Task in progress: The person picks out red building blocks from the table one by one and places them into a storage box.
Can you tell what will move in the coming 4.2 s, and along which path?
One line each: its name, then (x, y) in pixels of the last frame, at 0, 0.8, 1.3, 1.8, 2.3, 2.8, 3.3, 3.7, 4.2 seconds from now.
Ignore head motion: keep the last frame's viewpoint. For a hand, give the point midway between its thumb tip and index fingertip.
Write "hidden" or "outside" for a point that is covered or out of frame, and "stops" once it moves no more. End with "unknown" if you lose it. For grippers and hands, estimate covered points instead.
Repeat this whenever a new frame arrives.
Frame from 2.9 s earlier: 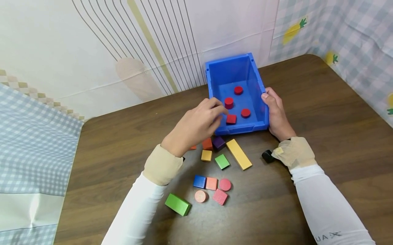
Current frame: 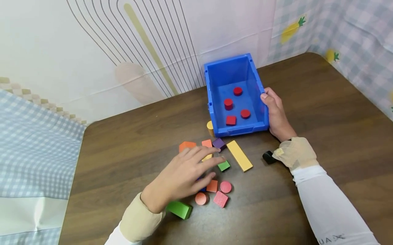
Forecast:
red wooden cube: (220, 199) (220, 199) (221, 203) (222, 203) (222, 208) (224, 209) (225, 207) (227, 204) (227, 199)
left hand: (221, 167) (227, 197) (226, 202) (227, 200) (229, 204) (231, 208) (231, 206) (231, 204) (231, 199)

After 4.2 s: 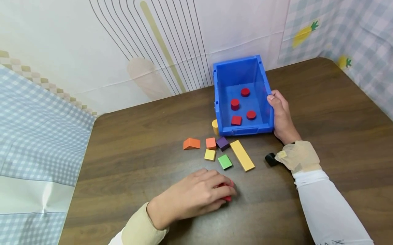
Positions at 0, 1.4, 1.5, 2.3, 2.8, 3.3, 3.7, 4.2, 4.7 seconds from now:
red wooden cube: (227, 197) (227, 184) (227, 184) (225, 180) (219, 172) (220, 170) (220, 163) (220, 157) (220, 151)
left hand: (231, 197) (234, 186) (234, 185) (231, 181) (226, 172) (226, 170) (227, 164) (227, 157) (228, 152)

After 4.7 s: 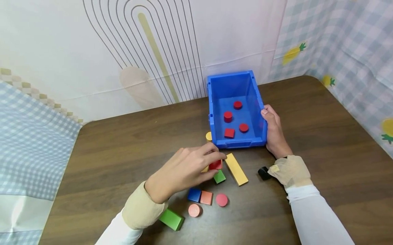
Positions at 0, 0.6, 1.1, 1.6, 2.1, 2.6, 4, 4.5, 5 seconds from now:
red wooden cube: (216, 164) (216, 156) (215, 152) (217, 148) (216, 145) (217, 136) (224, 128) (226, 127) (230, 126)
left hand: (223, 164) (223, 158) (222, 154) (223, 151) (222, 148) (223, 139) (229, 131) (230, 130) (235, 129)

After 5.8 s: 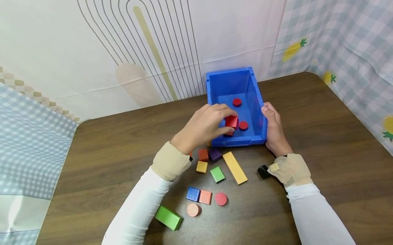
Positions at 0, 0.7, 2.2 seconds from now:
red wooden cube: (232, 122) (234, 117) (239, 110)
left hand: (237, 124) (239, 118) (243, 112)

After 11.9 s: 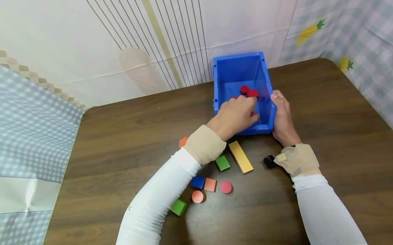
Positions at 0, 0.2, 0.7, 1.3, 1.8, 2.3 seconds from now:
left hand: (256, 113) (255, 117) (253, 121) (254, 120) (251, 123) (248, 130)

